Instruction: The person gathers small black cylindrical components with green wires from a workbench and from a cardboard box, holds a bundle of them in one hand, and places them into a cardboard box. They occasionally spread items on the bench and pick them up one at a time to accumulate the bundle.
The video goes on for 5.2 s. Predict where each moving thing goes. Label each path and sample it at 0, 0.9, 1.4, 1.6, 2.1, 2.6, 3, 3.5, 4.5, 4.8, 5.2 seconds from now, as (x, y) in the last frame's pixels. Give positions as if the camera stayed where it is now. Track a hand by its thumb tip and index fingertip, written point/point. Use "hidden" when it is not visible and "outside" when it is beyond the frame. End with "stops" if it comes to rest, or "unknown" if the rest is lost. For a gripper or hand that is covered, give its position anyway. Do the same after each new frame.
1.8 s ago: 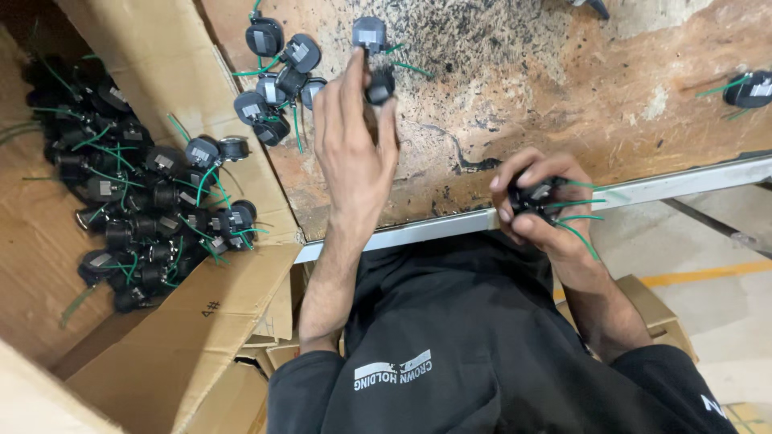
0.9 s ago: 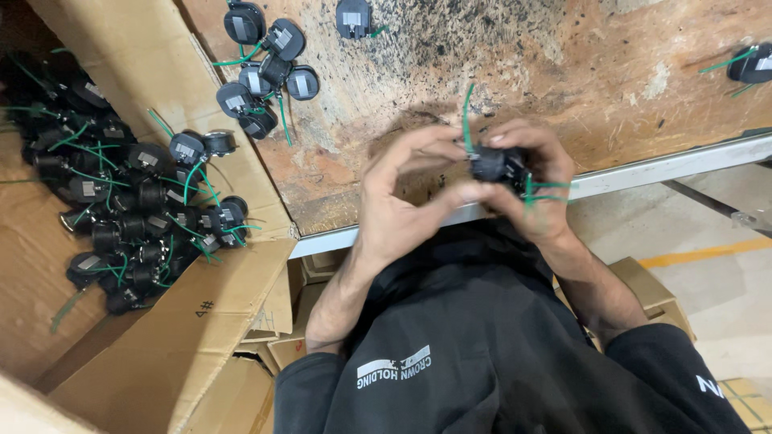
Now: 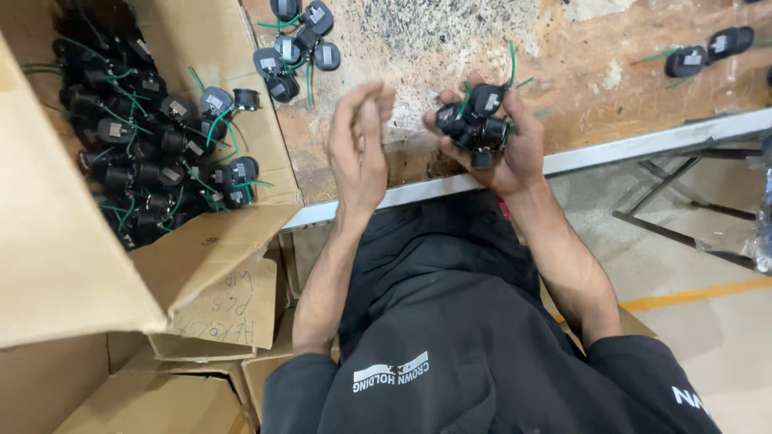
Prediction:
bundle of black components with green wires: (475, 124) (483, 111) (498, 110) (499, 109) (496, 108) (501, 109) (489, 107) (477, 100) (486, 97) (492, 101) (495, 132)
black cylindrical component with green wire: (485, 100) (496, 87) (507, 86) (508, 84) (505, 82) (510, 84) (496, 82) (486, 78) (497, 73) (499, 78) hidden
left hand: (371, 106)/(381, 85) (397, 148)/(392, 155) (420, 152)/(411, 151) (424, 151)/(414, 151) (420, 152)/(411, 150) (427, 155)/(414, 154) (424, 138)/(413, 138) (422, 116)/(410, 124) (424, 122)/(414, 130) (426, 141)/(419, 146) (410, 148)/(396, 151)
right hand: (515, 82)/(475, 81) (523, 60)/(485, 54) (539, 66)/(501, 63) (539, 66)/(503, 63) (540, 63)/(501, 59) (545, 67)/(509, 68) (531, 50)/(486, 51) (515, 23)/(468, 22) (532, 24)/(483, 24) (536, 45)/(494, 47) (540, 90)/(501, 96)

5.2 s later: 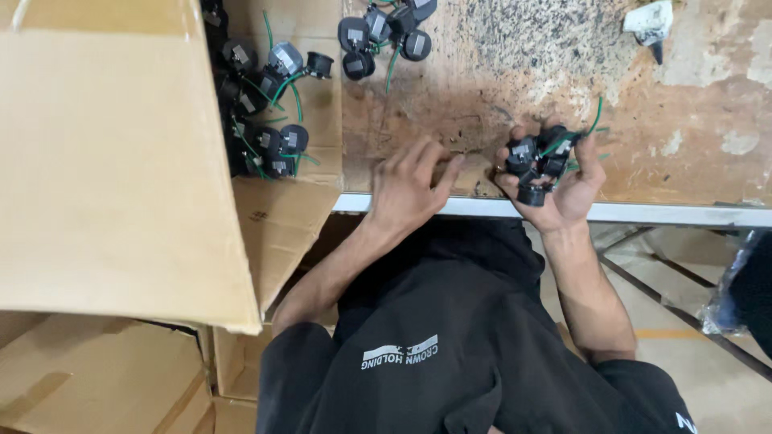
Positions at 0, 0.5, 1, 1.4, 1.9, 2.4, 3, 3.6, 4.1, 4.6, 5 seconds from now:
bundle of black components with green wires: (538, 162) (532, 178) (523, 181) (518, 177) (519, 169) (518, 160) stops
black cylindrical component with green wire: (402, 20) (402, 20) (514, 156) (523, 147) (532, 133) (542, 122) hidden hidden hidden hidden hidden
black cylindrical component with green wire: (415, 46) (415, 46) (415, 46) (431, 73) (448, 103) (494, 141) (502, 131) hidden hidden hidden hidden
black cylindrical component with green wire: (358, 64) (358, 64) (358, 64) (358, 64) (358, 64) (358, 64) (446, 87) (507, 149) (510, 172) (494, 177) (495, 175)
black cylindrical component with green wire: (353, 33) (353, 33) (353, 33) (353, 33) (353, 33) (353, 33) (353, 33) (353, 33) (392, 102) (463, 117) (489, 120)
left hand: (455, 156)/(440, 155) (386, 79)/(379, 67) (462, 147)/(461, 127) (389, 104)/(416, 46) (442, 123)/(432, 90) (436, 127)/(418, 80) (442, 109)/(438, 88) (498, 176)/(498, 128) (381, 133)/(398, 88) (454, 142)/(449, 109) (460, 141)/(466, 97)
right hand: (593, 134)/(556, 129) (586, 153)/(546, 151) (564, 159)/(514, 143) (569, 149)/(515, 140) (570, 151)/(528, 129) (579, 144)/(536, 120) (584, 145)/(547, 116) (582, 146)/(545, 112) (590, 145)/(545, 124) (583, 157)/(518, 130) (591, 150)/(539, 119)

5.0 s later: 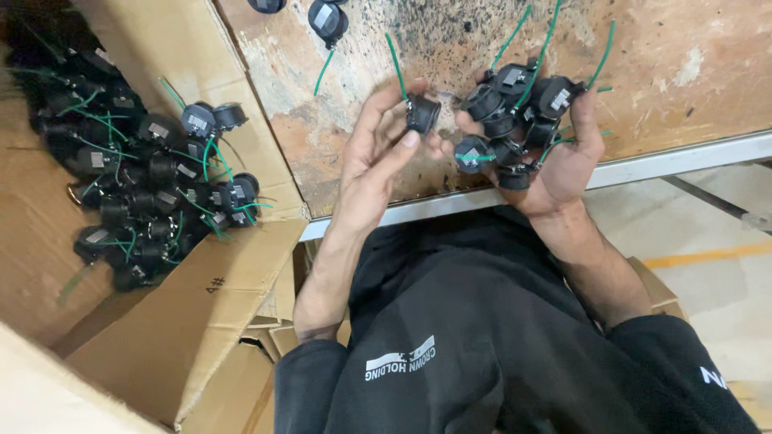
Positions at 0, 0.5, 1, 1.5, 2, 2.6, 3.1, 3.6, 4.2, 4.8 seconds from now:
bundle of black components with green wires: (513, 121) (512, 120) (502, 125) stops
black cylindrical component with green wire: (422, 115) (485, 170) (477, 167) stops
black cylindrical component with green wire: (326, 19) (326, 19) (326, 19) (345, 37) (368, 62) (499, 121) stops
black cylindrical component with green wire: (308, 1) (308, 1) (308, 1) (308, 1) (308, 1) (308, 1) (329, 31) (364, 56) (543, 150) (546, 149)
black cylindrical component with green wire: (267, 2) (267, 2) (267, 2) (267, 2) (267, 2) (267, 2) (267, 2) (267, 2) (267, 2) (388, 71)
left hand: (419, 130)/(414, 76) (499, 187)/(472, 134) (463, 125)/(425, 80) (355, 55)/(336, 41) (363, 86)/(363, 44) (445, 79)/(435, 35) (350, 47)/(326, 4) (382, 71)/(352, 43) (406, 71)/(408, 23) (406, 88)/(381, 38)
right hand: (597, 88)/(522, 66) (589, 83)/(533, 65) (577, 80)/(509, 75) (581, 80)/(514, 71) (580, 78)/(499, 71) (574, 82)/(518, 71) (578, 81)/(511, 64) (579, 79)/(516, 63) stops

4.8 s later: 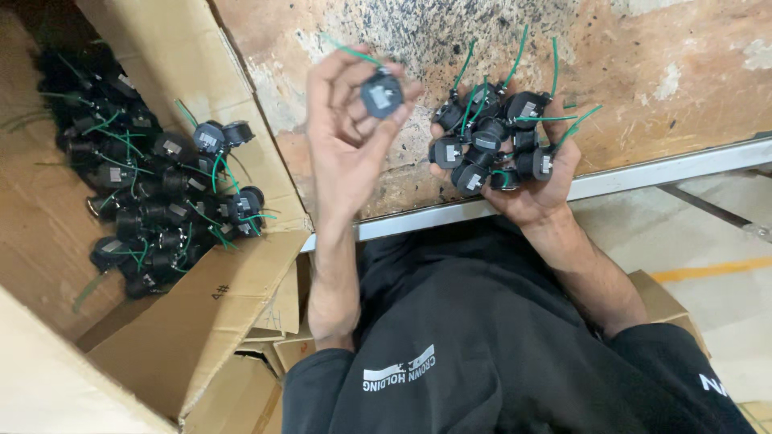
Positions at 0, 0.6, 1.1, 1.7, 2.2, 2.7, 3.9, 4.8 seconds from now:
bundle of black components with green wires: (491, 137) (602, 133) hidden hidden hidden hidden hidden hidden
bundle of black components with green wires: hidden hidden hidden hidden hidden hidden (327, 131) (450, 89)
left hand: (401, 109)/(376, 64) (429, 187)/(428, 157) (367, 186)/(362, 180) (379, 168)/(364, 185) (385, 159)/(373, 166) (371, 176)/(353, 182) (403, 222)/(390, 229) (467, 393)/(604, 314)
right hand: (562, 98)/(507, 87) (689, 108)/(611, 78) unknown

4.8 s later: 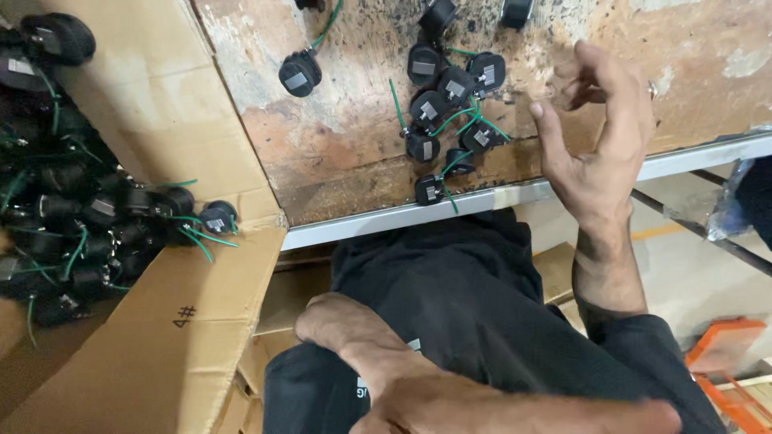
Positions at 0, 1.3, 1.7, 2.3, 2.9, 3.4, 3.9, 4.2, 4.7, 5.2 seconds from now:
cluster of black components with green wires: (516, 11) (546, 109) (573, 145) (559, 195) (516, 153) (539, 149) (547, 175) (550, 208) (506, 177) (523, 150)
black cylindrical component with green wire: (429, 190) hidden hidden (432, 190) (424, 197) (451, 174) (479, 213) (498, 245) (513, 198) hidden
black cylindrical component with green wire: (460, 162) (460, 162) (455, 174) (542, 213) hidden hidden hidden hidden hidden hidden
black cylindrical component with green wire: (480, 136) (480, 136) (480, 136) (480, 136) (479, 136) (521, 140) (533, 175) hidden hidden hidden
black cylindrical component with green wire: (421, 145) (421, 145) (421, 145) (421, 145) (421, 145) (421, 145) (421, 145) (421, 145) (421, 145) (445, 157)
left hand: outside/(611, 340) (431, 225)/(451, 196) (425, 178)/(429, 169) (419, 189)/(402, 158) (431, 193)/(419, 169) (428, 177)/(427, 137) (441, 181)/(448, 137) (471, 205)/(472, 166) (440, 152)/(418, 123) (451, 173)/(435, 135)
right hand: (541, 104)/(582, 58) (544, 140)/(572, 83) (531, 178)/(564, 133) (539, 249)/(548, 182) (468, 150)/(493, 119) (510, 158)/(526, 93) (533, 189)/(523, 132) (523, 206)/(526, 191) (526, 188)/(508, 139) (558, 118)/(528, 135)

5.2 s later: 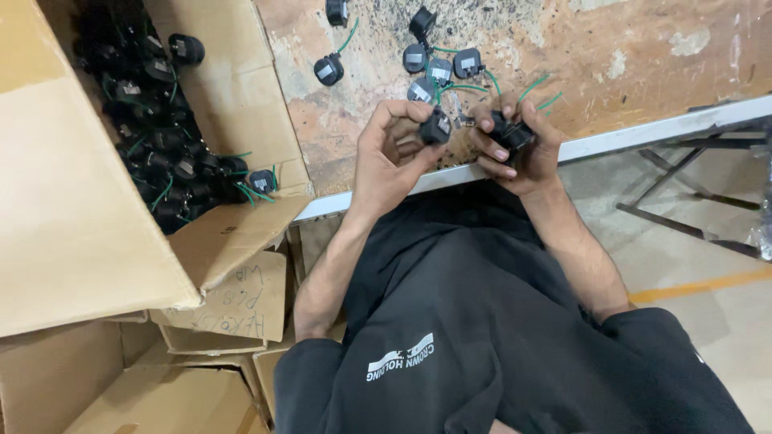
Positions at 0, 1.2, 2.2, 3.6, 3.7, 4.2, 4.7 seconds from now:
cluster of black components with green wires: (510, 135) (495, 146) (499, 145) (490, 141) (491, 138) (508, 131) (505, 130)
black cylindrical component with green wire: (435, 128) (480, 123) hidden hidden hidden hidden hidden
black cylindrical component with green wire: (421, 92) (421, 92) (441, 102) (483, 114) (481, 110) (506, 111) (502, 103)
black cylindrical component with green wire: (439, 71) (439, 71) (439, 71) (439, 71) (439, 71) (436, 98) (452, 92)
left hand: (444, 145)/(428, 113) (475, 139)/(456, 85) (438, 123)/(431, 79) (485, 143)/(470, 87) (470, 117)/(459, 63) (435, 117)/(432, 79) (456, 107)/(440, 76)
right hand: (533, 104)/(511, 121) (513, 105)/(471, 105) (530, 108)/(508, 130) (515, 108)/(471, 101) (519, 102)/(479, 93) (532, 96)/(491, 101) (532, 94)/(487, 94)

